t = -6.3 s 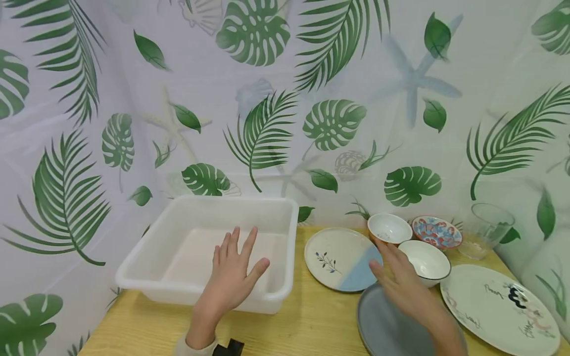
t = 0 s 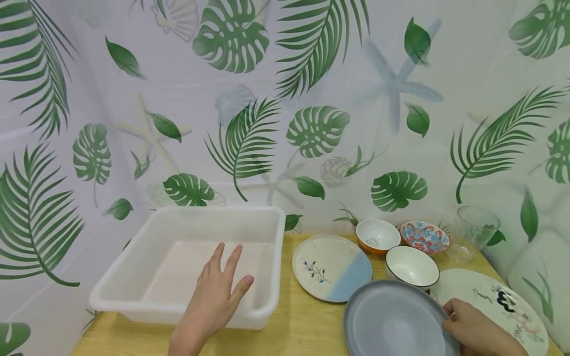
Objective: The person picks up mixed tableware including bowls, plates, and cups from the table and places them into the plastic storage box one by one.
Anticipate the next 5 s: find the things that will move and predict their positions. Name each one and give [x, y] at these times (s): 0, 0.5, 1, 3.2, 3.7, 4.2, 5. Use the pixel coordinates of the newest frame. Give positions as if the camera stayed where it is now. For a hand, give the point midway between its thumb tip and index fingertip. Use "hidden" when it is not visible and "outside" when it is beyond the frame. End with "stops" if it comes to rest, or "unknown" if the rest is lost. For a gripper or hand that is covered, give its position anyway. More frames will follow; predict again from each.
gray plate: [401, 327] [398, 323] hidden hidden hidden hidden [376, 301]
left hand: [260, 253] [260, 253] [256, 252] [281, 264] [308, 279] [319, 285] [320, 282]

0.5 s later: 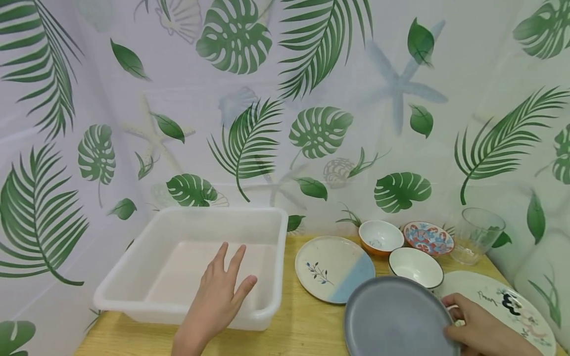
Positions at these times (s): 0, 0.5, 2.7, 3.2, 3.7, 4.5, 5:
gray plate: [402, 325] hidden hidden hidden hidden [379, 302] [371, 302]
left hand: [262, 254] [258, 252] [283, 265] [310, 280] [321, 286] [323, 283] [316, 280]

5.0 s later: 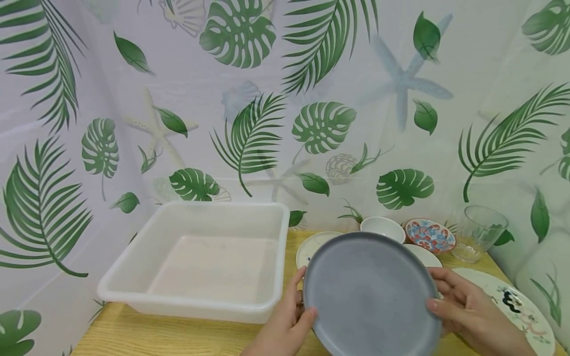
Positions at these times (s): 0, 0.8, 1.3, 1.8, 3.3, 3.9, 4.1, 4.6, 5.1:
gray plate: [372, 298] [354, 295] [346, 293] [340, 293] [316, 287] [298, 279] [292, 276] [269, 270] [259, 270]
left hand: [317, 275] [306, 274] [300, 270] [297, 267] [275, 256] [259, 249] [253, 246] [233, 241] [227, 240]
right hand: [420, 276] [401, 278] [393, 276] [389, 277] [368, 273] [352, 262] [345, 260] [322, 257] [312, 257]

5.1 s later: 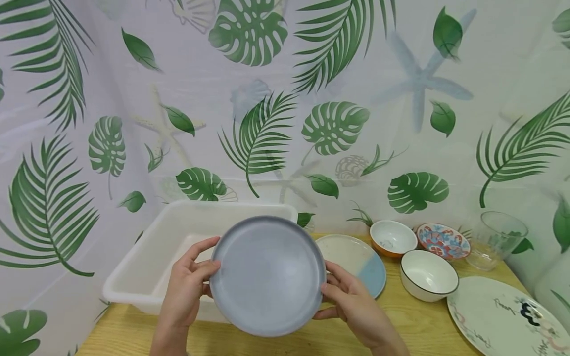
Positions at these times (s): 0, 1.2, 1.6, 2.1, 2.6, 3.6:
gray plate: [267, 275] [233, 249] [221, 245] [204, 247] [197, 253] [191, 260]
left hand: [234, 243] [204, 239] [202, 243] [192, 246] [187, 249] [186, 252]
right hand: [322, 263] [296, 271] [287, 280] [277, 286] [277, 290] [277, 291]

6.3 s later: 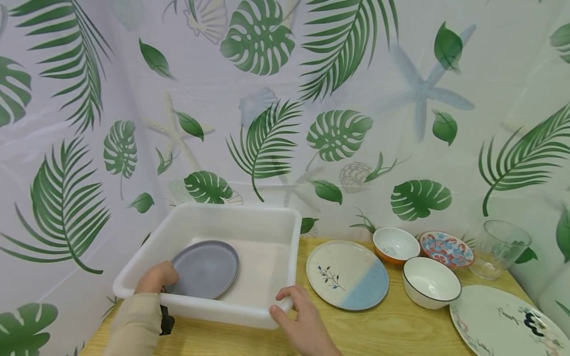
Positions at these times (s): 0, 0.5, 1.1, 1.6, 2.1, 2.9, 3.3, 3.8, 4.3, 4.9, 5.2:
right hand: [283, 293] [283, 294] [281, 292] [283, 292] [283, 291] [298, 274] [317, 269] [361, 274] [373, 287] [370, 288] [375, 291]

